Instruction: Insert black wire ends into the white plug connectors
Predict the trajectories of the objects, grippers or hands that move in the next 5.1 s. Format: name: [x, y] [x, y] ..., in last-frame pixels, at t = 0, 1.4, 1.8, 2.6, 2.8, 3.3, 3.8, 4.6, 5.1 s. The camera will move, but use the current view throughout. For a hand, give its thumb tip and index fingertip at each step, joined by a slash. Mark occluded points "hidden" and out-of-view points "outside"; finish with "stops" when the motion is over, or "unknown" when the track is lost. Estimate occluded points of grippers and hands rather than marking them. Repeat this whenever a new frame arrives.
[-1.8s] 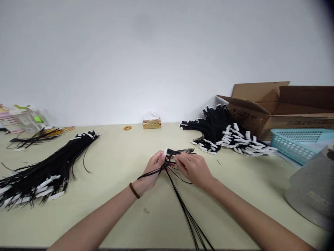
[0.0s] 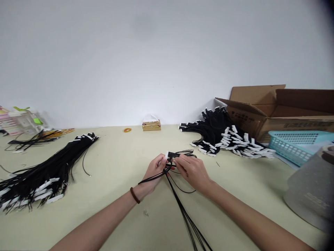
black wire bundle with white connectors: [169, 166] [169, 166] [169, 165] [165, 163] [166, 164] [164, 162] [163, 161] [164, 161] [166, 164]
left hand: [168, 156]/[169, 165] [169, 157]/[170, 164] [169, 157]/[170, 164] [165, 156]/[164, 158] [166, 157]/[166, 159] [165, 156]/[165, 157] [164, 156]/[165, 156] [164, 156]/[164, 157] [168, 157]/[168, 162]
right hand: [177, 160]/[178, 166] [178, 161]/[174, 163] [178, 161]/[174, 163] [189, 148]/[189, 143] [191, 147]/[190, 143] [172, 171]/[169, 171] [174, 167]/[166, 166] [186, 150]/[183, 150] [178, 160]/[176, 160]

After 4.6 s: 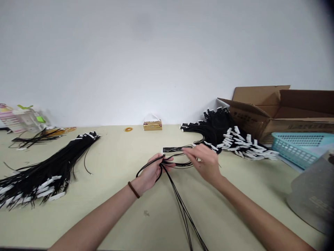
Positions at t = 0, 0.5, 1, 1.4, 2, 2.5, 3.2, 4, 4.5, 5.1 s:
left hand: [166, 157]/[165, 157] [169, 158]/[170, 162] [171, 159]/[174, 162] [172, 160]/[174, 164] [169, 159]/[168, 159] [167, 158]/[166, 158] [167, 157]/[167, 158] [164, 157]/[163, 156] [163, 156]/[161, 158] [164, 154]/[168, 158]
right hand: [188, 151]/[184, 151] [179, 160]/[177, 161] [179, 160]/[178, 162] [180, 161]/[179, 164] [176, 167]/[171, 165] [170, 172]/[166, 172] [171, 171]/[168, 171] [188, 149]/[184, 155] unknown

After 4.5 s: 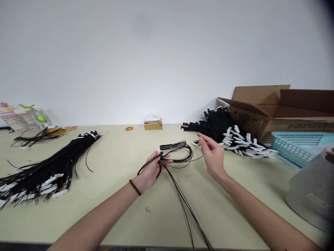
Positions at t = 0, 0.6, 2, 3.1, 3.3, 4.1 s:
left hand: [164, 155]/[162, 157] [165, 153]/[168, 157] [164, 152]/[167, 156] [165, 152]/[167, 157] stops

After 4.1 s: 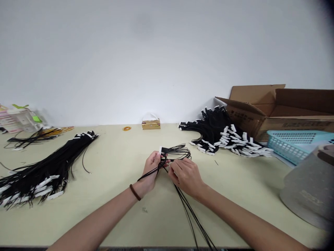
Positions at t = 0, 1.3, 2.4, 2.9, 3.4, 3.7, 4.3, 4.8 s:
left hand: [163, 152]/[163, 158] [163, 152]/[164, 159] [163, 152]/[164, 159] [163, 151]/[163, 159] [162, 152]/[163, 159] [164, 153]/[165, 161] [166, 155]/[167, 162] [168, 156]/[169, 163]
right hand: [172, 166]/[173, 173] [172, 166]/[173, 173] [172, 165]/[174, 172] [171, 166]/[172, 172] [174, 162]/[174, 166] [173, 160]/[174, 161] [176, 161]/[172, 163] [177, 161]/[173, 162]

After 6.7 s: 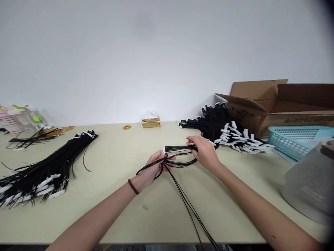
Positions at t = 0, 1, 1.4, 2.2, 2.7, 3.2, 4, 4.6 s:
black wire bundle with white connectors: [167, 160] [163, 158] [165, 158] [165, 158] [160, 157] [162, 156] [165, 159] [166, 160]
left hand: [166, 154]/[169, 156] [164, 152]/[165, 153] [165, 152]/[165, 155] [166, 153]/[165, 154] [160, 151]/[160, 151] [162, 151]/[163, 154] [165, 151]/[169, 155] [166, 153]/[169, 158]
right hand: [194, 147]/[187, 141] [176, 168]/[168, 169] [172, 164]/[168, 165] [172, 163]/[166, 163] [183, 150]/[176, 151] [187, 147]/[182, 146] [179, 156]/[176, 157] [175, 158]/[177, 163]

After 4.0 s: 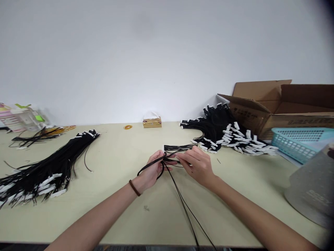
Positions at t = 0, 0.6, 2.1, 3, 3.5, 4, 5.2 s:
left hand: [166, 151]/[170, 155] [167, 153]/[170, 158] [171, 155]/[171, 163] [167, 154]/[168, 156] [168, 156]/[168, 157] [166, 153]/[165, 155] [163, 152]/[161, 155]
right hand: [180, 156]/[178, 157] [176, 159]/[178, 164] [178, 158]/[176, 162] [188, 146]/[187, 144] [189, 146]/[192, 143] [172, 170]/[169, 169] [202, 136]/[198, 140]

